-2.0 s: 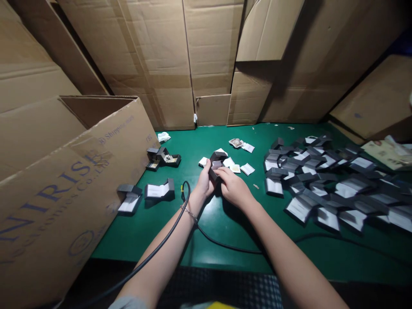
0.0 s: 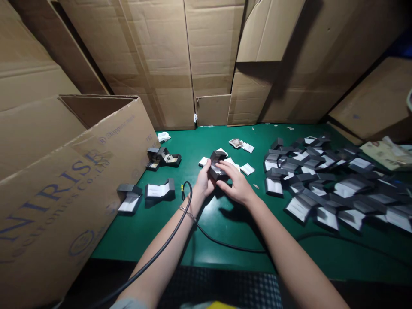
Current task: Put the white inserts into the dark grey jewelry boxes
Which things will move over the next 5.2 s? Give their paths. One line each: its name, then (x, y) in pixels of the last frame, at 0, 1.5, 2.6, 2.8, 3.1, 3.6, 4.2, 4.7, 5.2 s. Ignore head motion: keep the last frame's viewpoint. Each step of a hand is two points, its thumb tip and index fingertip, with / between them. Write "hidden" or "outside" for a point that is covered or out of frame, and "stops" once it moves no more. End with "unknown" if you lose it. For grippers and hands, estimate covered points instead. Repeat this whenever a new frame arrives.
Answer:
dark grey jewelry box: (217, 166) (208, 168) (219, 164) (222, 170) (223, 172) (222, 175) (222, 174) (225, 175) (227, 178)
white folded paper insert: (218, 171) (230, 164) (242, 161) (238, 161) (235, 161) (225, 167) (221, 169) (224, 171) (226, 179)
left hand: (210, 158)/(218, 158) (199, 158)/(212, 158) (226, 171)/(221, 161) (212, 158)/(218, 163) (222, 172)/(222, 162) (219, 175)/(222, 159) (219, 175)/(220, 156) (223, 181)/(225, 163) (227, 179)/(229, 165)
right hand: (218, 180)/(214, 165) (226, 168)/(227, 168) (238, 161)/(241, 163) (235, 163)/(236, 163) (236, 159)/(236, 163) (226, 168)/(225, 168) (225, 170)/(224, 171) (226, 169)/(225, 171) (227, 169)/(228, 163)

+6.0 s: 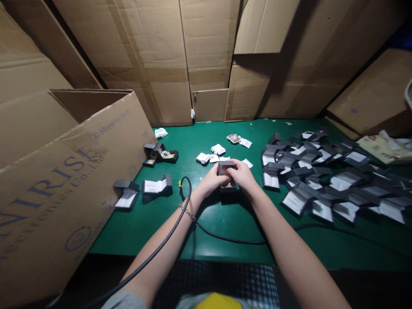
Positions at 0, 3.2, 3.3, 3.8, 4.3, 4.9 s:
dark grey jewelry box: (227, 175) (193, 158) (195, 158) (201, 159) (208, 164) (209, 166)
white folded paper insert: hidden (193, 158) (194, 158) (200, 159) (208, 165) (210, 169)
white folded paper insert: (218, 149) (215, 145) (215, 145) (219, 165) stops
left hand: (228, 180)/(230, 166) (184, 152)/(191, 151) (182, 155)/(187, 152) (191, 156)/(199, 151) (203, 155)/(213, 155) (205, 156)/(216, 157)
right hand: (228, 170)/(221, 164) (213, 148)/(215, 139) (214, 150)/(215, 138) (223, 171)/(217, 160) (230, 170)/(222, 160) (225, 171)/(217, 160)

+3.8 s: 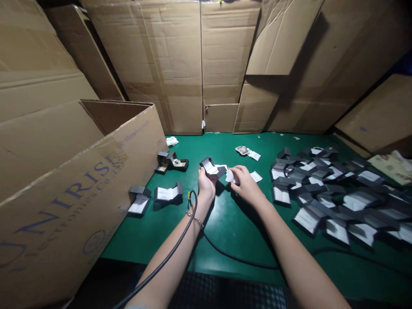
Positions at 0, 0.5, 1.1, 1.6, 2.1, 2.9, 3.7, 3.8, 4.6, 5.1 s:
dark grey jewelry box: (212, 169) (219, 174) (221, 177) (222, 177) (222, 179) (221, 178) (221, 179) (221, 179) (223, 173) (224, 173)
white folded paper insert: (211, 169) (219, 176) (221, 179) (223, 179) (223, 181) (221, 181) (222, 181) (221, 180) hidden hidden
white folded paper insert: (230, 176) (233, 176) (232, 175) (233, 173) (236, 170) (237, 172) (237, 172) (238, 172) (233, 174) (230, 173)
left hand: (202, 166)/(210, 161) (214, 166)/(225, 166) (217, 166)/(228, 168) (217, 166)/(228, 166) (219, 167)/(232, 168) (217, 168)/(227, 167) (217, 168)/(229, 167) (217, 168)/(228, 166) (215, 163)/(217, 163) (217, 163)/(217, 163)
right hand: (234, 182)/(228, 170) (240, 182)/(233, 171) (235, 183)/(228, 171) (234, 179)/(229, 166) (235, 178)/(236, 161) (234, 178)/(236, 163) (233, 175)/(235, 168) (233, 176)/(234, 168) (228, 178)/(227, 171) (231, 175)/(231, 171)

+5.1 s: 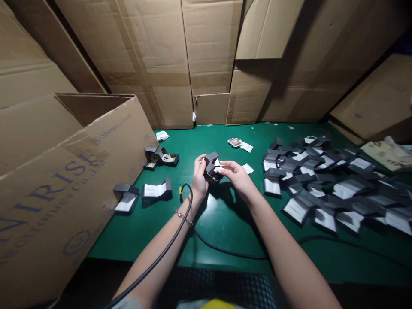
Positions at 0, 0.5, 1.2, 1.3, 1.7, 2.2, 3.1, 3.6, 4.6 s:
white folded paper insert: (218, 167) (221, 172) (220, 173) (219, 173) (212, 173) (210, 172) (210, 175) (210, 172) (207, 172)
left hand: (205, 158)/(205, 157) (206, 160)/(207, 158) (207, 162)/(207, 159) (207, 162)/(207, 159) (204, 157)/(204, 158) (204, 158)/(214, 161) (206, 161)/(215, 164) (204, 161)/(214, 162) (200, 157)/(213, 158)
right hand: (218, 170)/(220, 165) (217, 176)/(217, 168) (212, 176)/(215, 165) (212, 177)/(213, 165) (215, 170)/(211, 166) (213, 173)/(210, 171) (211, 178)/(208, 178) (216, 173)/(212, 171) (214, 175)/(210, 175)

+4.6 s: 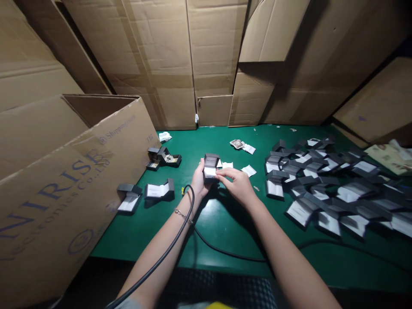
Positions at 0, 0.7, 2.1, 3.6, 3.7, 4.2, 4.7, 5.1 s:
left hand: (203, 158)/(216, 160) (200, 159)/(211, 159) stops
right hand: (217, 176)/(213, 176) (213, 181)/(210, 166) (220, 179)/(211, 170) (221, 175)/(215, 170) (222, 175)/(216, 169) (224, 172)/(220, 168) (221, 175)/(217, 172) (222, 176)/(217, 172)

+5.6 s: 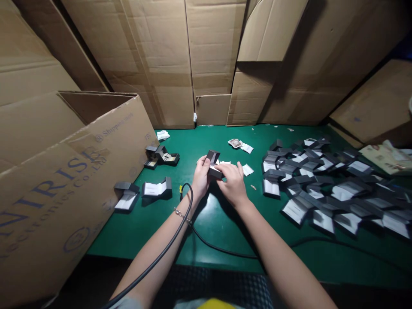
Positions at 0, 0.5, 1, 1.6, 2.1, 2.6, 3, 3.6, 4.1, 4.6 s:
dark grey jewelry box: (214, 166) (214, 165) (215, 164) (211, 163) (208, 166) (209, 166) (209, 165) (209, 164) (222, 174) (259, 194)
white folded paper insert: (214, 167) (214, 167) (215, 166) (211, 168) (210, 172) (212, 172) (212, 171) (211, 169) (223, 177) (259, 198)
left hand: (209, 156)/(209, 157) (209, 157)/(209, 161) (211, 157)/(212, 159) (208, 157)/(209, 157) (215, 167)/(212, 162) (214, 166)/(212, 161) (211, 163)/(209, 160) unknown
right hand: (219, 175)/(213, 170) (220, 174)/(213, 169) (222, 176)/(212, 168) (220, 175)/(211, 171) (217, 178)/(207, 173) (220, 177)/(209, 172) (219, 177)/(209, 172) (219, 177)/(209, 171) (229, 189)/(221, 184) (255, 207)/(258, 207)

